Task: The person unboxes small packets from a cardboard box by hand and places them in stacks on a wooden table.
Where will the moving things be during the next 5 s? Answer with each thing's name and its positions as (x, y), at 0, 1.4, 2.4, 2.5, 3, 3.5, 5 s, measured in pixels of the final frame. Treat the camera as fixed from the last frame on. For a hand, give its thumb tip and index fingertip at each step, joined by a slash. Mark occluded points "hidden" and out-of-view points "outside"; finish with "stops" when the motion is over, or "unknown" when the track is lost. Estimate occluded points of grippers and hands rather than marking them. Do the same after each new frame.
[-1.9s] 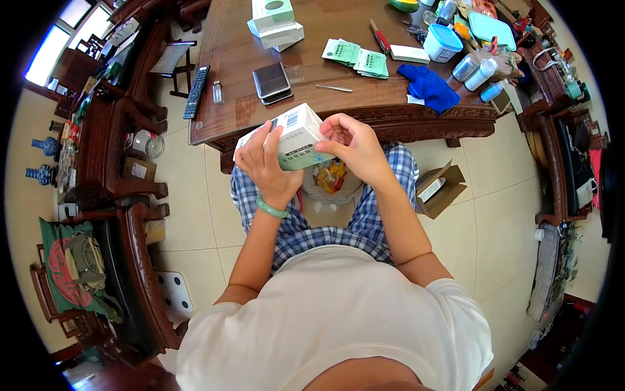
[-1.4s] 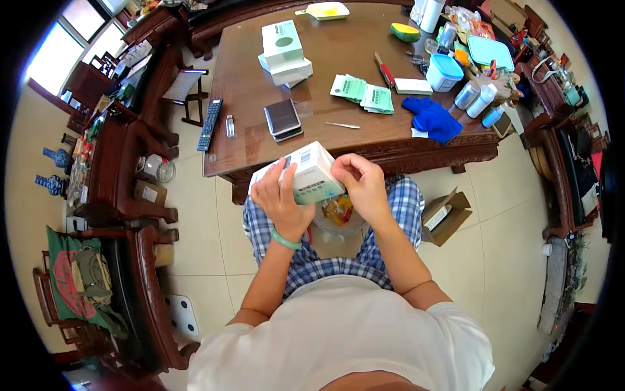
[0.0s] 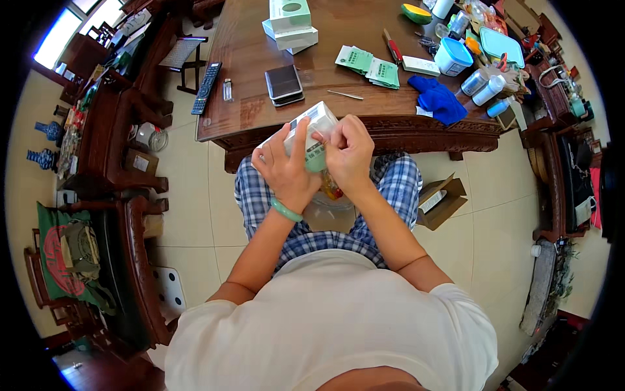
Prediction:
green and white tea box: (301, 140) (322, 160) (310, 123) (311, 123) (324, 116) (318, 122) (303, 135)
clear plastic wrapper: (327, 135) (353, 177) (449, 200) stops
left hand: (311, 148)/(304, 118) (296, 129)/(311, 108) (278, 118)/(285, 103) (280, 116)/(287, 102) (319, 121)/(296, 106) (282, 120)/(283, 107) (335, 158)/(300, 128)
right hand: (316, 134)/(331, 133) (358, 168)/(364, 178) (449, 196)/(453, 198) (449, 195)/(455, 200) (446, 172)/(454, 165) (335, 158)/(369, 97) (323, 167)/(344, 134)

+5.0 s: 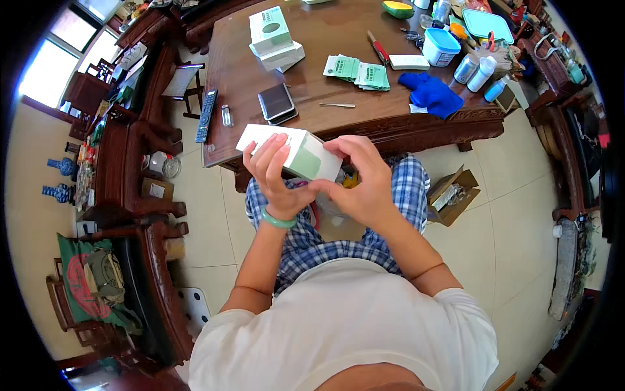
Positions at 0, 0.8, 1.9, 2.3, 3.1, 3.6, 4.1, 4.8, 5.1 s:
green and white tea box: (293, 153) (309, 210) (300, 121) (301, 100) (326, 69) (337, 82) (305, 59) (277, 71) (325, 92)
stack of green tea packets: hidden hidden hidden hidden (365, 76) (373, 77) (366, 79) (361, 61) (366, 60)
left hand: (328, 171)/(288, 148) (301, 235)/(335, 170) (301, 132)/(305, 93) (303, 111)/(325, 78) (319, 79)/(346, 52) (314, 85)/(346, 56) (273, 71)/(283, 36) (289, 105)/(253, 60) (335, 129)/(306, 88)
right hand: (316, 181)/(330, 147) (344, 205)/(332, 189) (338, 123)/(337, 114) (328, 102)/(326, 88) (341, 71)/(336, 68) (351, 79)/(348, 73) (372, 73)/(370, 70) (366, 47)/(381, 60) (367, 60)/(359, 52)

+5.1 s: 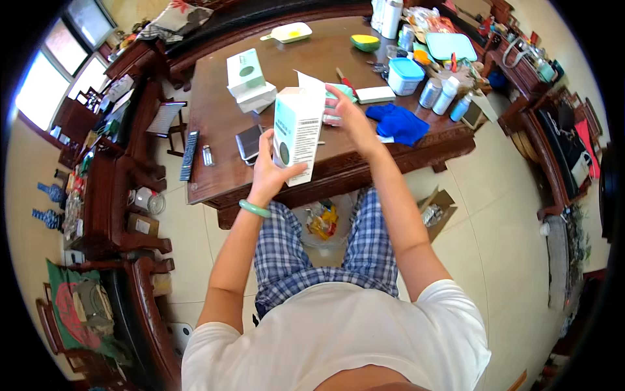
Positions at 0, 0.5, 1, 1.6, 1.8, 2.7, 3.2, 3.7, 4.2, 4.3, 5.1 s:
green and white tea box: (297, 132) (343, 247) (349, 264) (348, 269) (351, 269) (427, 224) (423, 215) stops
green and white tea box: (244, 70) (244, 70) (244, 70) (244, 70) (244, 70) (244, 70) (244, 70) (244, 70) (244, 70) (249, 71) (245, 143)
dark wallet-style phone case: (250, 144) (250, 144) (250, 144) (250, 144) (250, 144) (250, 144) (250, 144) (213, 131) (209, 124) stops
thin metal tool: (308, 143) (308, 143) (308, 143) (308, 143) (308, 143) (308, 143) (308, 143) (306, 132) (309, 136) (306, 136) (314, 129)
left hand: (308, 165)/(281, 128) (329, 217)/(335, 205) (341, 219)/(344, 211) (342, 230)/(343, 229) (342, 231)/(343, 230) (331, 227)/(334, 220) (274, 138)/(255, 120) (233, 134)/(220, 118) (262, 61)/(227, 59) (266, 64)/(227, 58) (266, 160)/(232, 132)
right hand: (334, 99)/(328, 91) (357, 209)/(352, 181) (361, 218)/(352, 217) (358, 228)/(349, 227) (362, 231)/(351, 230) (441, 220)/(457, 216) (334, 151)/(333, 137) (311, 133)/(313, 132) (317, 133)/(316, 131) (314, 132)/(315, 131) (321, 123)/(321, 121)

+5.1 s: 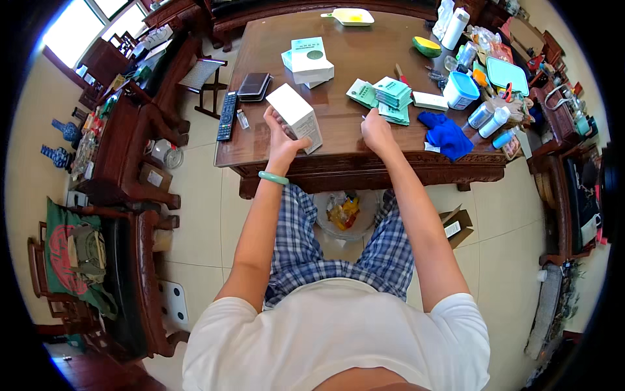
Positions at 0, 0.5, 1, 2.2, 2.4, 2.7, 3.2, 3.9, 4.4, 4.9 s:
green and white tea box: (294, 116) (296, 111) (310, 118) (304, 140) (304, 145) (281, 139) (309, 144) (318, 147) (314, 146) (310, 144)
thin metal tool: (363, 118) (315, 107) (325, 106) (343, 147) (337, 153) (361, 161) (346, 149) (342, 140) (338, 139) hidden
left hand: (308, 139)/(277, 101) (328, 120)/(284, 89) (337, 127)/(300, 94) (271, 116)/(291, 114) (270, 119)/(289, 118) (240, 118)/(264, 111) (272, 121)/(296, 118) (291, 121)/(317, 121) (291, 122)/(312, 125) (294, 124)/(309, 126)
right hand: (369, 114)/(369, 112) (321, 106)/(325, 106) (325, 102)/(332, 102) (342, 143)/(348, 146) (341, 152)/(349, 158) (367, 160)/(371, 160) (346, 151)/(343, 135) (339, 144)/(345, 139) (338, 139)/(346, 143) (337, 140)/(346, 144)

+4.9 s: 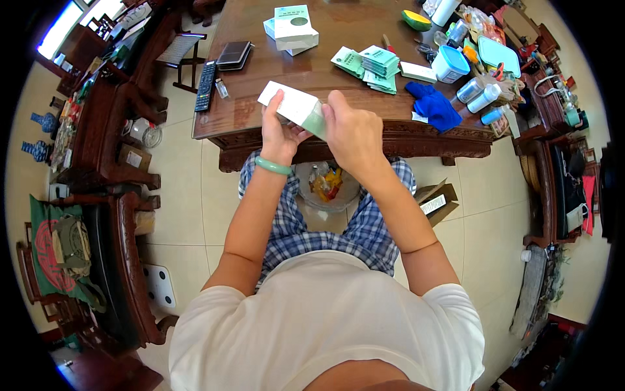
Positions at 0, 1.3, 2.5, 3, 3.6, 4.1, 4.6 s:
green and white tea box: (295, 109) (283, 113) (286, 118) (283, 112) (285, 110) (307, 117) (308, 121)
left hand: (278, 89)/(294, 92) (247, 101)/(274, 88) (243, 115)/(270, 97) (245, 118)/(264, 98) (235, 140)/(228, 95) (296, 149)/(282, 95) (305, 143)/(280, 104)
right hand: (324, 104)/(333, 108) (303, 131)/(313, 100) (306, 139)/(321, 131) (303, 140)/(319, 130) (337, 130)/(345, 124) (342, 135)/(347, 128) (333, 138)/(362, 139)

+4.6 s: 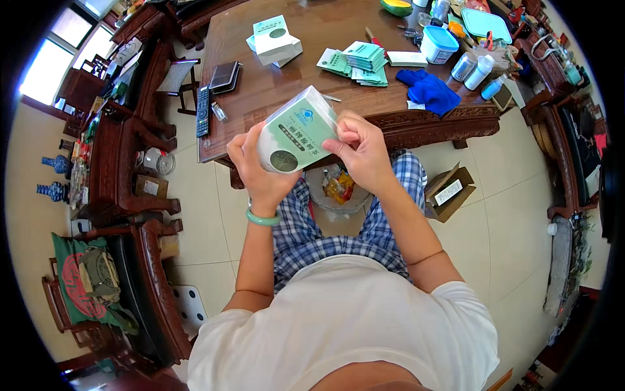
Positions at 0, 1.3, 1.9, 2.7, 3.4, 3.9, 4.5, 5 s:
green and white tea box: (296, 132) (313, 154) (302, 152) (308, 148) (309, 161) (320, 139) (306, 114) (304, 98)
clear plastic wrapper: (330, 125) (343, 142) (340, 126) hidden hidden hidden hidden hidden
left hand: (300, 152)/(266, 120) (307, 183)/(309, 139) (287, 184)/(310, 142) (305, 181)/(284, 128) (292, 177)/(290, 131) (314, 176)/(287, 113) (299, 103)/(295, 91) (279, 78)/(276, 89)
right hand: (323, 145)/(351, 140) (336, 144)/(347, 134) (370, 106)/(362, 109) (341, 144)/(330, 124) (344, 168)/(327, 145) (346, 134)/(335, 122) (330, 105)/(325, 95) (321, 72)/(324, 64)

